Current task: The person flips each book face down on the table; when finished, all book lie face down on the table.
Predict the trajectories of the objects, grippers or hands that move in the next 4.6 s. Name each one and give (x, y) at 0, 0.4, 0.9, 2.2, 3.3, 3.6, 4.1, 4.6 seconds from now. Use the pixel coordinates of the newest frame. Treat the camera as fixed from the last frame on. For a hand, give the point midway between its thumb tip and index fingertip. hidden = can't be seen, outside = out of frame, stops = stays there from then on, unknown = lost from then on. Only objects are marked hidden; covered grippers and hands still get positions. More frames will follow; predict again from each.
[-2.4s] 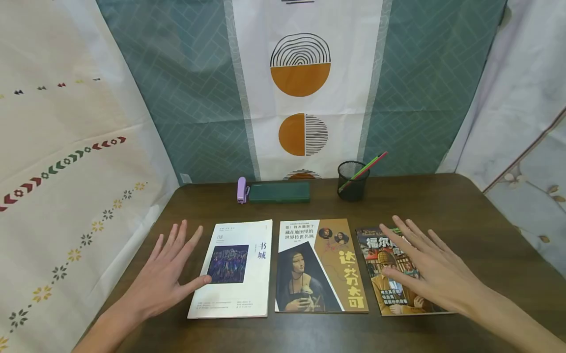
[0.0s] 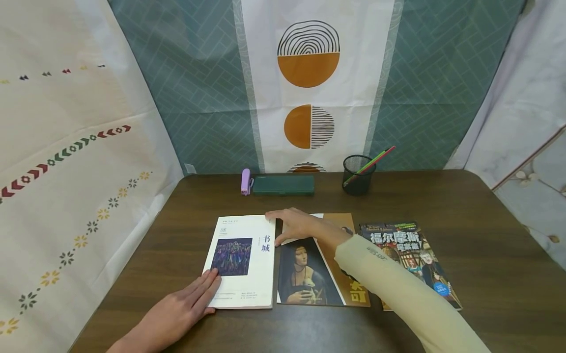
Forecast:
white and pale green magazine: (240, 259) (238, 253) (235, 241) (221, 210) (225, 243) (225, 247) stops
left hand: (214, 296) (209, 288) (199, 267) (168, 231) (186, 279) (186, 281) (185, 286) (185, 288)
right hand: (266, 230) (266, 231) (265, 223) (270, 181) (245, 195) (248, 204) (252, 212) (260, 227)

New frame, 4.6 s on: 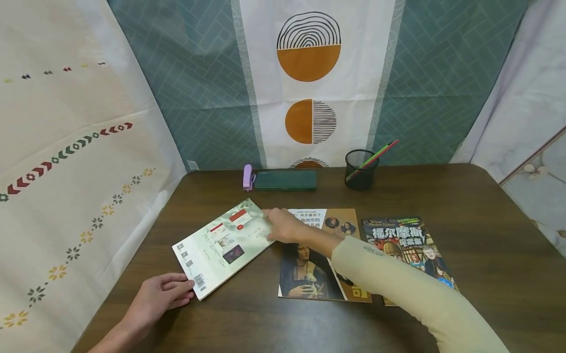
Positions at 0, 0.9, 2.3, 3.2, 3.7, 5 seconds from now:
white and pale green magazine: (226, 245) (226, 245) (229, 248) (232, 249) (235, 248) (239, 248)
left hand: (188, 283) (191, 286) (196, 232) (204, 244) (204, 247) (208, 248)
right hand: (261, 223) (262, 229) (257, 259) (256, 258) (259, 250) (263, 252)

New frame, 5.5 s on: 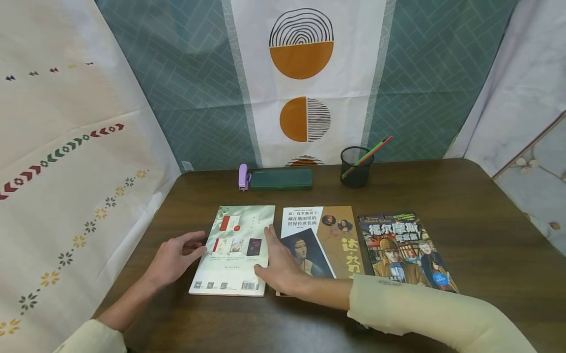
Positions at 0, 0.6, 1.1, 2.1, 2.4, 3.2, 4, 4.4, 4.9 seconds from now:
ochre and white Da Vinci book: (319, 249) (319, 249) (319, 249) (319, 249) (320, 249) (320, 245) (315, 231) (307, 213) (300, 197)
left hand: (202, 242) (232, 223) (274, 247) (289, 275) (291, 281) (287, 268) (269, 243) (255, 225) (244, 207)
right hand: (258, 246) (295, 208) (325, 205) (339, 211) (339, 210) (345, 214) (341, 216) (344, 212) (351, 199)

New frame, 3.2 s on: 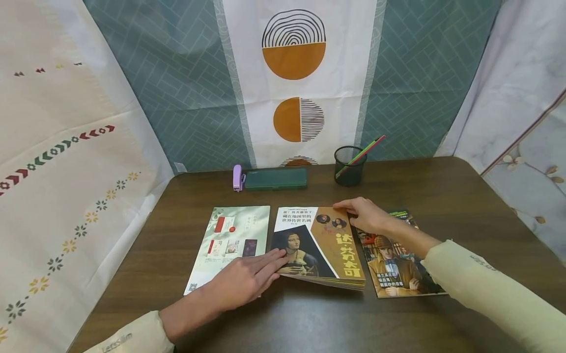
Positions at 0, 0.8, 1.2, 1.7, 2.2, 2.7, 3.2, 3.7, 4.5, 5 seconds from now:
ochre and white Da Vinci book: (316, 244) (310, 230) (302, 213) (295, 197) (295, 205) (302, 223) (306, 236) (306, 240) stops
left hand: (283, 268) (264, 244) (251, 225) (239, 207) (238, 217) (249, 246) (256, 263) (258, 268) (262, 277) (265, 281)
right hand: (340, 213) (336, 214) (339, 211) (346, 198) (352, 188) (347, 188) (341, 194) (337, 200) (329, 193) (320, 189)

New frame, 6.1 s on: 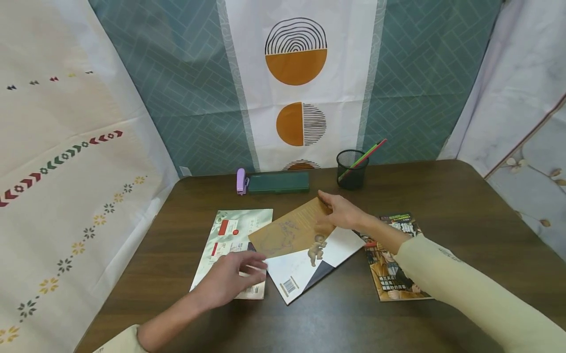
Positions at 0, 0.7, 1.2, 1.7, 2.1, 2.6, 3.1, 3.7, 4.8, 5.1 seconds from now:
left hand: (264, 268) (257, 238) (258, 242) (259, 245) (258, 253) (260, 269) (262, 269) (268, 281) (273, 288) (274, 287)
right hand: (314, 205) (329, 237) (345, 241) (345, 239) (344, 232) (342, 225) (341, 224) (339, 219) stops

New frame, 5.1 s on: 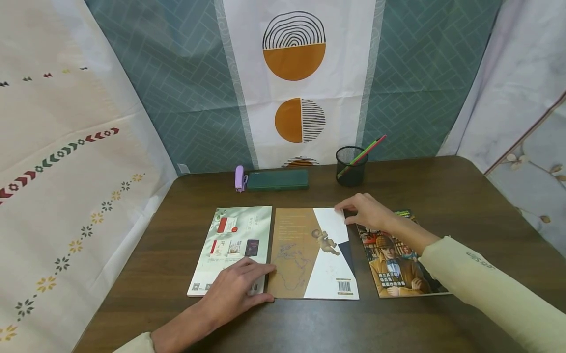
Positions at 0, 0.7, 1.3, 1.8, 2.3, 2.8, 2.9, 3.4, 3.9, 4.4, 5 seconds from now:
dark Sherlock Holmes comic book: (402, 251) (402, 251) (402, 251) (402, 251) (402, 251) (402, 252) (402, 252) (402, 251) (404, 239) (405, 216) (387, 209)
left hand: (272, 285) (284, 240) (339, 243) (377, 263) (385, 279) (384, 280) (384, 281) (387, 275) (378, 238) (365, 221) (352, 209)
right hand: (337, 215) (359, 196) (393, 203) (404, 208) (403, 211) (405, 211) (406, 211) (406, 213) (406, 229) (405, 222) (411, 213)

